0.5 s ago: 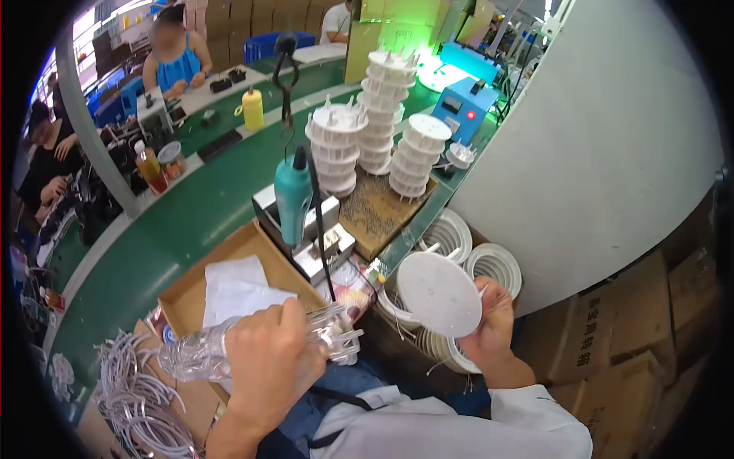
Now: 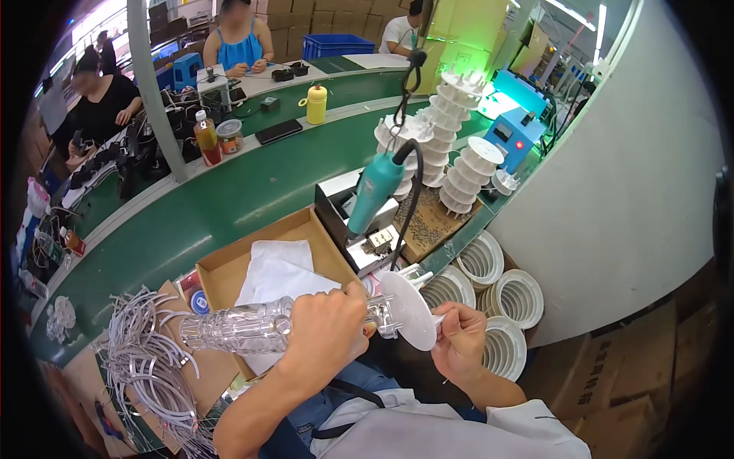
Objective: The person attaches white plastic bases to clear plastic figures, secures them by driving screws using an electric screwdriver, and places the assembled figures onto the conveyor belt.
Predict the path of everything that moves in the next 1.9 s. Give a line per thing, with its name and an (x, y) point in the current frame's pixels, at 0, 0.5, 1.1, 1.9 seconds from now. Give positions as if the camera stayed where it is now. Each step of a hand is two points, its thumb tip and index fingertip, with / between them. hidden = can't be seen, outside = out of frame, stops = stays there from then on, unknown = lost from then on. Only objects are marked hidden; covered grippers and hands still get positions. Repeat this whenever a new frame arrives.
clear plastic figure: (270, 326) (259, 322) (233, 316) (256, 277)
white round plastic base: (409, 310) (381, 307) (340, 279) (210, 220)
left hand: (359, 327)/(345, 311) (350, 325)/(333, 301) (306, 296)/(296, 284) (249, 241)/(229, 205)
right hand: (458, 313)/(435, 315) (420, 312)/(401, 311) (456, 280)/(422, 267) (341, 215)/(348, 176)

